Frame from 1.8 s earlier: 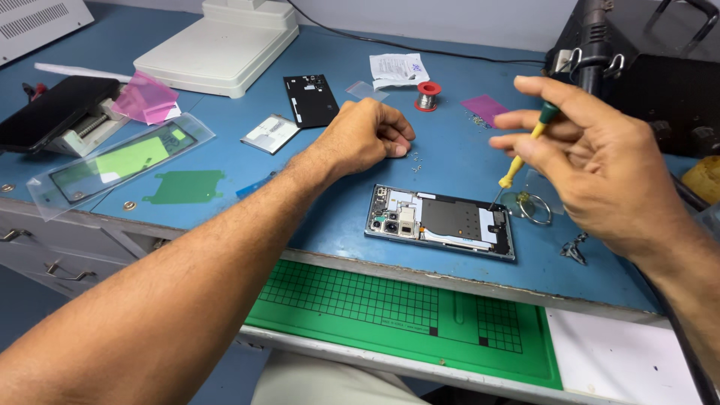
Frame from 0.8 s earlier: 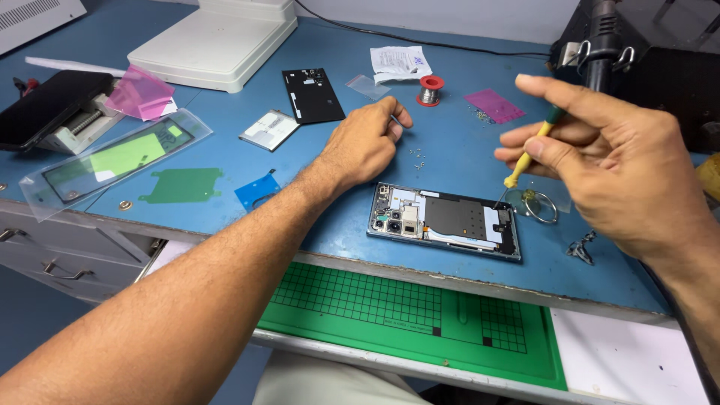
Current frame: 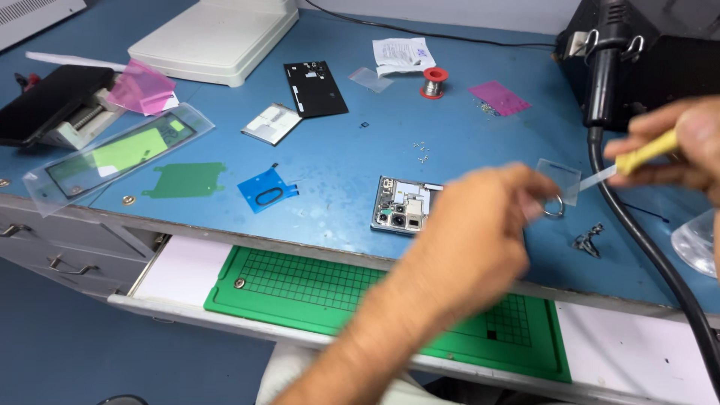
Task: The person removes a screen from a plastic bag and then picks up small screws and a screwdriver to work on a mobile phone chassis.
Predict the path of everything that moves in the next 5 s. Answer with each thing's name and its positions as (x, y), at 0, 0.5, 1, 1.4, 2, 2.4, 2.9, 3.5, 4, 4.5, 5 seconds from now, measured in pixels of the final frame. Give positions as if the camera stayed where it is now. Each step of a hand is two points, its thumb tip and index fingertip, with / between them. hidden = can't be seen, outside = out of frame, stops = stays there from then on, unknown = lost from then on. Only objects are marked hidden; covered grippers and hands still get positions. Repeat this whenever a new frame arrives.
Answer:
yellow screwdriver with green cap: (650, 153) (666, 223) (645, 148) (555, 158) (552, 172) (555, 175) (552, 172) (552, 173) (590, 144) (659, 103) (625, 116)
tiny screw: hidden hidden hidden hidden hidden hidden hidden hidden hidden (549, 167) (545, 184)
left hand: (510, 222)/(547, 194) (572, 266)/(599, 262) (536, 229)/(577, 216) (490, 222)/(517, 207) (444, 157)/(456, 144) (409, 139)/(409, 129) (412, 142)/(414, 135) (383, 116)/(381, 78) (497, 148)/(502, 121) (546, 170)/(564, 142) (533, 177)/(571, 137)
right hand: (688, 107)/(641, 126) (693, 202)/(648, 214) (639, 138)/(656, 78) (553, 161)/(552, 99) (549, 164)/(541, 111) (551, 167)/(550, 113) (550, 172)/(542, 105) (547, 157)/(540, 106) (594, 129)/(605, 58) (689, 81)/(715, 10) (649, 89)/(660, 21)

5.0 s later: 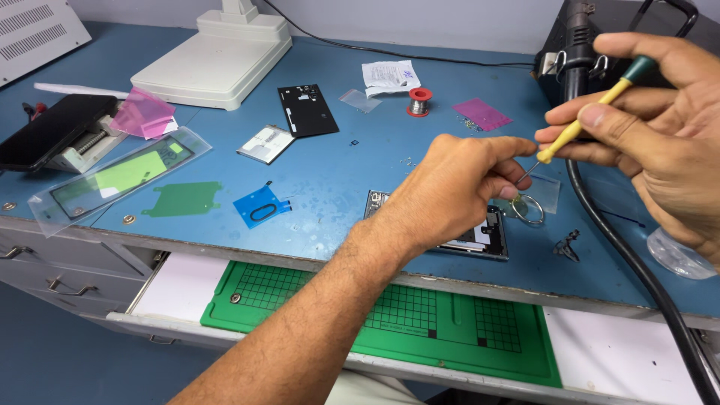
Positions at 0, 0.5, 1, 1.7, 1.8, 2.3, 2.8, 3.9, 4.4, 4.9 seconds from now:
yellow screwdriver with green cap: (582, 124) (538, 162) (530, 170) (536, 170) (535, 170) (529, 171) (537, 161) (569, 132) (542, 182) (537, 196)
left hand: (504, 181)/(536, 144) (481, 218)/(494, 126) (473, 218)/(485, 130) (400, 156)/(399, 139) (400, 156)/(403, 141) (389, 146)/(400, 134) (466, 154)/(475, 142) (473, 215)/(518, 196) (470, 241)/(517, 227) (466, 242)/(514, 232)
right hand: (599, 100)/(605, 41) (544, 154)/(535, 116) (534, 168)/(519, 122) (538, 157)/(533, 111) (534, 160)/(529, 110) (527, 161)/(521, 111) (537, 154)/(536, 94) (572, 120)/(586, 55) (553, 179)/(541, 126) (540, 200)/(536, 145)

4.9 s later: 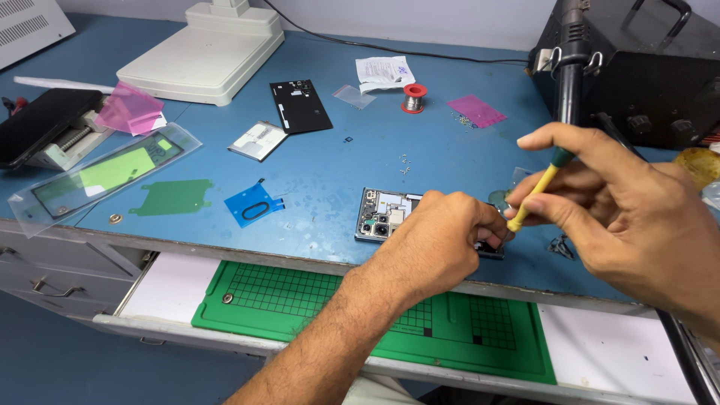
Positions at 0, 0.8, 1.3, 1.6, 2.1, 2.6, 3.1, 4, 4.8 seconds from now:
yellow screwdriver with green cap: (533, 196) (542, 202) (538, 201) (534, 201) (580, 162) (603, 155) (575, 147) (521, 196) (519, 199)
tiny screw: hidden hidden hidden hidden hidden (516, 210) (507, 209) hidden (483, 249)
left hand: (462, 241)/(510, 232) (400, 155)/(402, 143) (381, 152)/(395, 141) (393, 107)/(399, 105) (492, 219)/(521, 199) (519, 216)/(538, 214) (482, 230)/(524, 204) (450, 240)/(480, 220) (401, 148)/(396, 137)
right hand: (536, 199)/(532, 144) (542, 192)/(536, 134) (532, 196)/(528, 138) (530, 193)/(529, 139) (584, 153)/(594, 87) (615, 137)/(635, 74) (574, 133)/(589, 78) (524, 198)/(507, 143) (517, 196)/(507, 136)

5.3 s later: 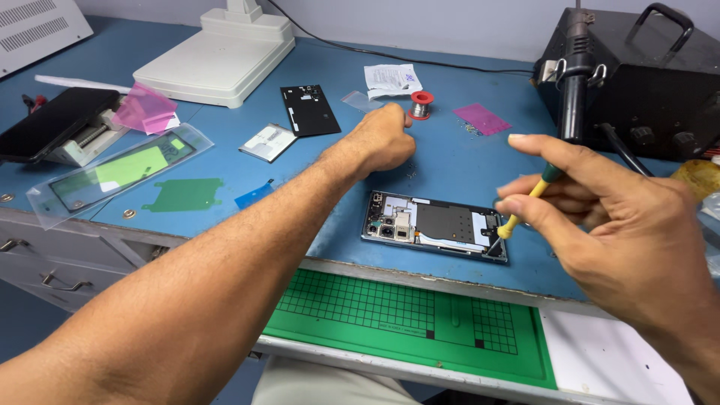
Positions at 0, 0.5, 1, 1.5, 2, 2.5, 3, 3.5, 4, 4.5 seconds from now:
yellow screwdriver with green cap: (523, 208) (522, 210) (519, 208) (532, 54) (500, 73) (474, 102) (437, 142) (436, 148) stops
tiny screw: hidden hidden hidden (451, 123) (434, 136) (426, 157) (412, 201) stops
left hand: (399, 146)/(404, 122) (393, 123)/(401, 131) (438, 172)/(469, 149) (447, 129)/(459, 127) (435, 144)/(449, 143) (420, 166)/(429, 167) (396, 182)/(418, 156) (398, 187)/(419, 159) (378, 160)/(389, 133) (397, 153)/(409, 139)
right hand: (523, 205)/(512, 145) (518, 200)/(517, 149) (521, 206)/(512, 150) (554, 32)/outside (501, 55)/outside (472, 88)/(478, 41) (439, 137)/(429, 95) (439, 140)/(423, 100) (428, 145)/(420, 101) (433, 146)/(423, 97)

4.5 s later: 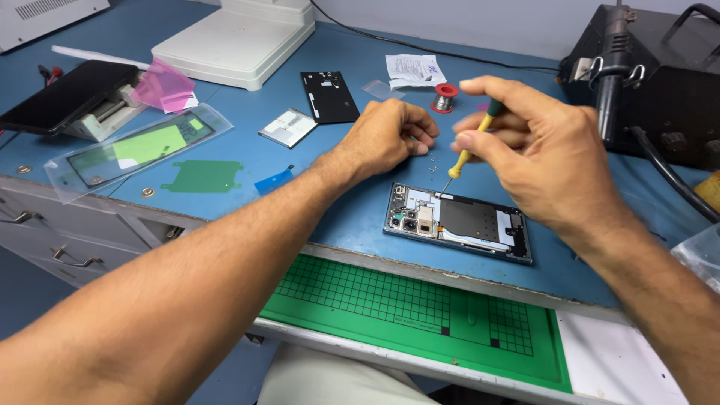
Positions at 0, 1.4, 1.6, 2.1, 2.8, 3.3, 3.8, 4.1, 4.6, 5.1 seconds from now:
yellow screwdriver with green cap: (472, 144) (458, 155) (479, 138) (545, 89) (519, 100) (485, 152) (474, 174) stops
tiny screw: hidden hidden hidden (460, 140) (455, 155) (447, 206) (439, 229) stops
left hand: (422, 147)/(435, 133) (435, 155)/(431, 151) (428, 131)/(437, 125) (453, 141)/(469, 133) (457, 158)/(470, 160) (433, 194)/(459, 167) (419, 205)/(457, 165) (428, 209)/(453, 168) (424, 209)/(448, 184) (424, 146)/(429, 130)
right hand: (468, 140)/(461, 89) (453, 147)/(443, 110) (483, 127)/(479, 75) (562, 71)/(587, 17) (528, 92)/(536, 34) (490, 146)/(487, 103) (479, 169)/(468, 127) (475, 173)/(465, 131) (481, 174)/(460, 127) (460, 174)/(464, 125)

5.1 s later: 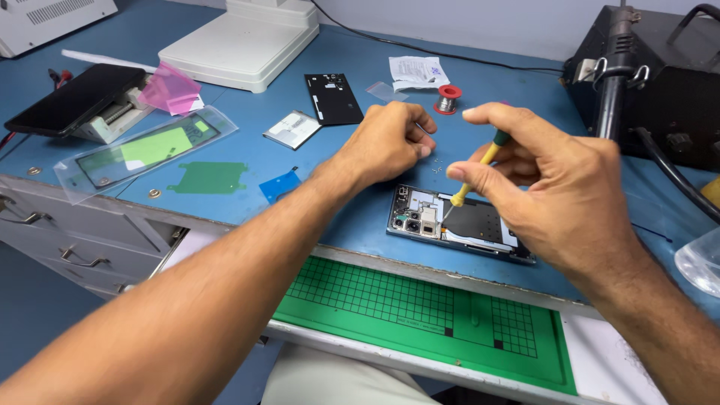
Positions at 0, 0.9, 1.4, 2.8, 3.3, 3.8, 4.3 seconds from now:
yellow screwdriver with green cap: (474, 177) (473, 175) (470, 174) (531, 104) (511, 131) (481, 183) (476, 185)
tiny screw: hidden hidden hidden (466, 161) (462, 190) (443, 240) (443, 238)
left hand: (427, 146)/(432, 130) (430, 139)/(432, 129) (420, 120)/(429, 120) (471, 163)/(484, 169) (466, 191)/(481, 174) (441, 222)/(455, 208) (442, 223)/(450, 207)
right hand: (464, 173)/(467, 124) (469, 176)/(471, 118) (466, 169)/(464, 117) (534, 93)/(553, 24) (513, 133)/(521, 76) (485, 188)/(479, 130) (479, 191)/(470, 138)

